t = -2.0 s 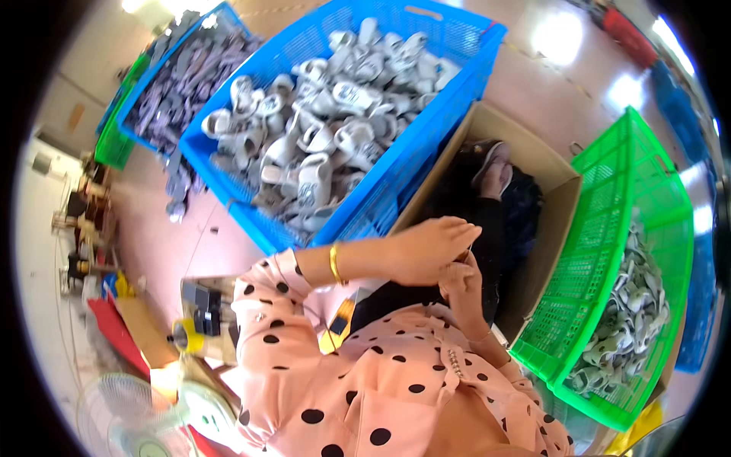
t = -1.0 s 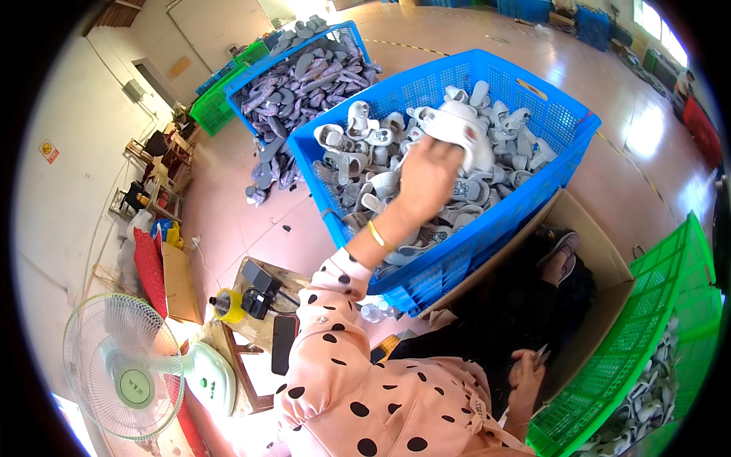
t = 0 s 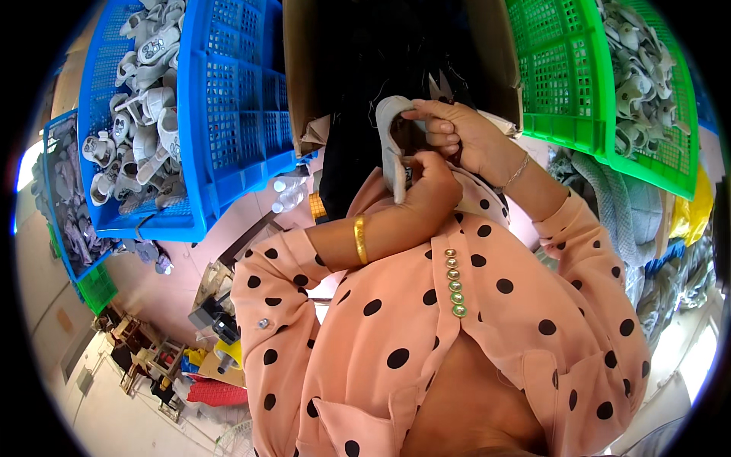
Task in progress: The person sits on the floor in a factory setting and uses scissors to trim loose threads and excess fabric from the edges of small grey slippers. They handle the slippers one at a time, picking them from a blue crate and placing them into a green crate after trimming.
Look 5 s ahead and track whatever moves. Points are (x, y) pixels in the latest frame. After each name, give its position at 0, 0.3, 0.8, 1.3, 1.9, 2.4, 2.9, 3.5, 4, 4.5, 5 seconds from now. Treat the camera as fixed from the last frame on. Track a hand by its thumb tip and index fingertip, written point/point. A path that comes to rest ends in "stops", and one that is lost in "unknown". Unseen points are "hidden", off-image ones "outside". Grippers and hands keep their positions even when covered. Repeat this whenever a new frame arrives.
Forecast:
small grey slipper: (394, 137) (400, 142) (400, 115) (404, 141) (401, 146) (415, 159) (412, 168) (404, 167) stops
metal thread snips: (441, 91) (429, 90) (444, 85) (437, 124) (425, 127) (447, 142) (444, 145) (440, 149) (430, 147) (419, 147) (427, 91)
left hand: (421, 175)/(418, 173) (431, 183)/(432, 181) (425, 370)/(452, 371) (402, 163)/(403, 113) (404, 163)/(403, 119) (412, 176)/(414, 130) (407, 186)/(407, 133) (404, 185)/(406, 137) (403, 183)/(407, 137) (404, 188)/(409, 137) (404, 165)/(405, 142)
right hand: (417, 99)/(405, 117) (409, 105)/(419, 119) (425, 110)/(453, 126) (422, 144)/(421, 162) (425, 136)/(435, 129) (445, 158)/(456, 149) (446, 171)/(449, 154) (437, 167)/(455, 147) (429, 161)/(452, 146) (415, 161)/(434, 143) (434, 97)/(438, 122)

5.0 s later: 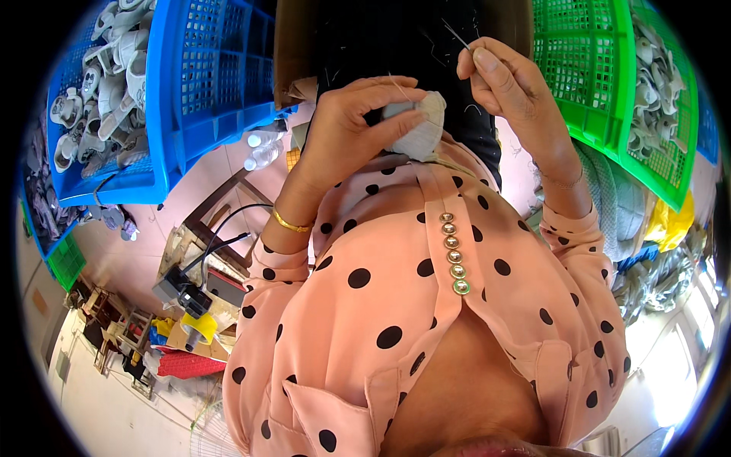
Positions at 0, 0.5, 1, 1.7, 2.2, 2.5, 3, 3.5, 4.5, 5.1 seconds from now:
small grey slipper: (416, 126) (413, 125) (425, 115) (434, 115) (438, 116) (438, 118) (439, 117) (442, 117) (441, 118) (447, 117)
metal thread snips: (464, 43) (433, 101) (442, 82) (449, 71) (459, 78) (458, 78) (461, 79) (460, 80) (465, 80) (466, 93)
left hand: (415, 122)/(419, 96) (396, 85)/(402, 77) (386, 60)/(400, 52) (404, 82)/(409, 91) (416, 113)/(417, 90) (423, 107)/(420, 99) (426, 103)/(425, 98) (426, 100)/(418, 98) (426, 99)/(407, 99) (441, 77)/(424, 101)
right hand: (475, 51)/(467, 80) (434, 117)/(456, 110) (428, 115)/(433, 77) (436, 94)/(438, 68) (444, 99)/(456, 80) (442, 101)/(453, 79) (446, 98)/(454, 77) (444, 102)/(455, 79) (448, 97)/(460, 80) (465, 105)/(492, 95)

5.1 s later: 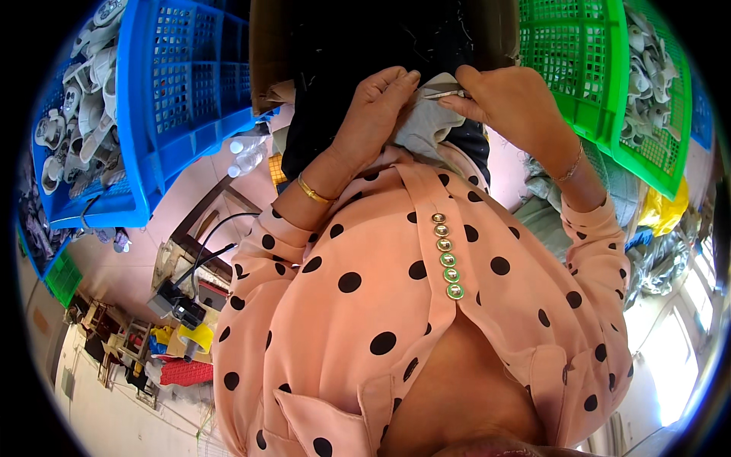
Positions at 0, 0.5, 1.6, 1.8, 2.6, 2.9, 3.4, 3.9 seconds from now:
small grey slipper: (427, 118) (419, 120) (418, 115) (417, 114) (430, 115) (418, 85) (419, 139) (429, 136)
metal thread snips: (448, 90) (438, 66) (439, 132) (432, 131) (460, 159) (541, 68) (481, 14) (471, 56)
left hand: (420, 75)/(403, 102) (375, 104)/(400, 74) (396, 135)/(398, 127) (394, 134)/(395, 126) (398, 150)/(422, 140) (413, 76)/(408, 54) (407, 85)/(415, 82) (405, 65)/(413, 60)
right hand: (446, 103)/(475, 90) (431, 81)/(463, 75) (437, 150)/(472, 133) (434, 146)/(470, 131) (445, 174)/(448, 170) (515, 81)/(498, 59) (454, 37)/(451, 58) (465, 79)/(524, 79)

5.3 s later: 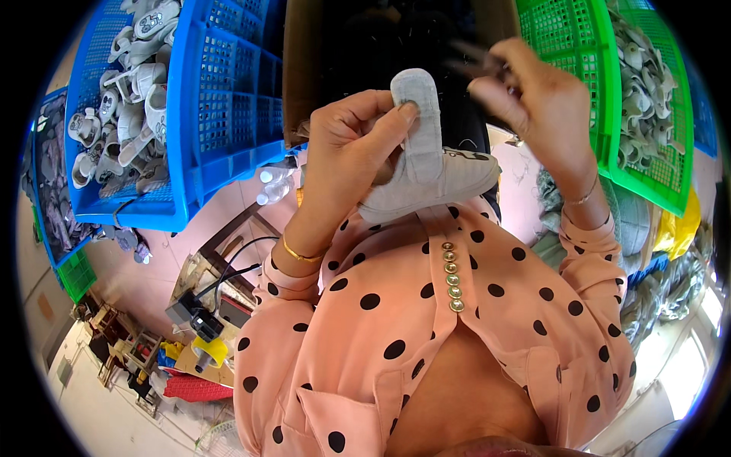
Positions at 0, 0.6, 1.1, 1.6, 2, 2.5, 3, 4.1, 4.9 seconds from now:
small grey slipper: (429, 169) (428, 173) (425, 165) (426, 162) (431, 174) (424, 164) (423, 186) (408, 208) (413, 181)
metal thread snips: (480, 64) (460, 92) (464, 96) (467, 98) (464, 79) (464, 96) (464, 103) (514, 111) (450, 123)
left hand: (410, 111)/(417, 108) (405, 112)/(415, 98) (403, 108)/(409, 96) (407, 107)/(415, 96) (404, 104)/(419, 104) (392, 101)/(403, 104) (391, 103)/(405, 104) (379, 143)/(386, 154) (394, 133)/(393, 149)
right hand: (467, 90)/(492, 56) (461, 113)/(510, 105) (464, 117)/(513, 108) (477, 119)/(514, 106) (450, 106)/(477, 103) (465, 116)/(514, 107) (465, 120)/(511, 105) (513, 122)/(519, 120) (457, 145)/(499, 129)

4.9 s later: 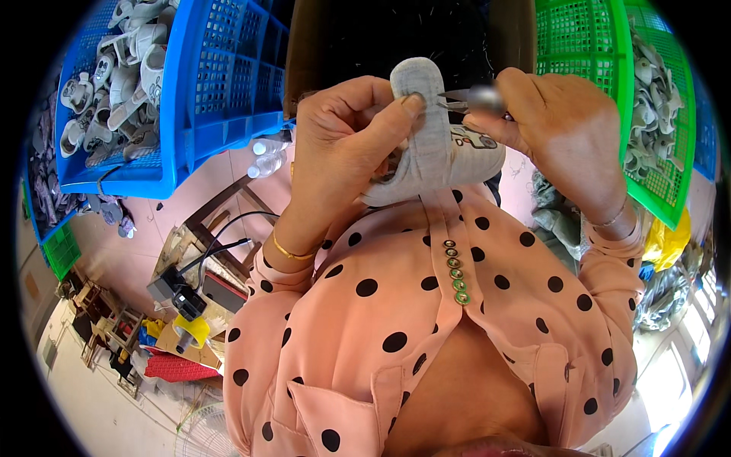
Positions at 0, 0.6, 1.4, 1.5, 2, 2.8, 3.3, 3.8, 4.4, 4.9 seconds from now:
small grey slipper: (434, 154) (437, 147) (438, 143) (438, 141) (444, 151) (448, 149) (444, 151) (441, 159) (435, 157) (427, 156)
metal thread snips: (475, 101) (498, 74) (480, 83) (480, 82) (479, 75) (487, 82) (529, 42) (453, 93) (478, 83) (508, 7)
left hand: (418, 102)/(414, 119) (417, 97)/(417, 113) (414, 90)/(412, 109) (415, 91)/(414, 107) (422, 91)/(425, 107) (424, 94)/(428, 101) (423, 96)/(430, 93) (434, 94)/(437, 98) (405, 75)/(419, 93) (397, 64)/(415, 90)
right hand: (479, 123)/(525, 113) (479, 104)/(494, 73) (482, 104)/(516, 84) (487, 104)/(518, 82) (463, 99)/(506, 90) (486, 103)/(540, 97) (506, 71)/(529, 65) (447, 114)/(454, 88) (461, 114)/(498, 82) (489, 10)/(495, 14)

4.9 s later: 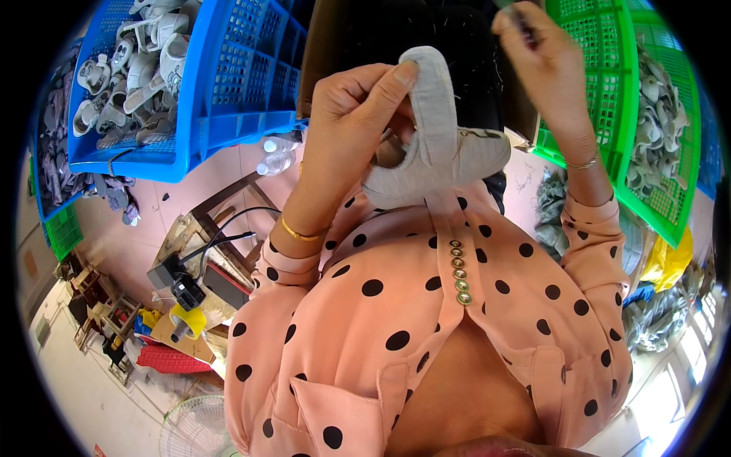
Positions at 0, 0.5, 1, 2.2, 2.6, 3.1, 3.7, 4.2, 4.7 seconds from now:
small grey slipper: (434, 158) (446, 141) (447, 86) (468, 65) (475, 67) (453, 57) (437, 88) (410, 42) (446, 146)
metal thread snips: (517, 21) (467, 75) (509, 85) (483, 106) (490, 104) (505, 103) (547, 39) (485, 87) (520, 35)
left hand: (411, 68)/(426, 94) (430, 78)/(435, 95) (423, 97)/(418, 79) (434, 133)/(439, 106) (429, 120)/(441, 106) (421, 111)/(410, 86) (408, 95)/(400, 81) (441, 103)/(451, 78) (463, 108)/(465, 89)
right hand: (500, 23)/(505, 26) (445, 94)/(456, 76) (499, 96)/(511, 99) (485, 120)/(503, 123) (488, 123)/(518, 111) (472, 122)/(477, 71) (520, 44)/(509, 63) (456, 97)/(464, 94) (496, 52)/(487, 51)

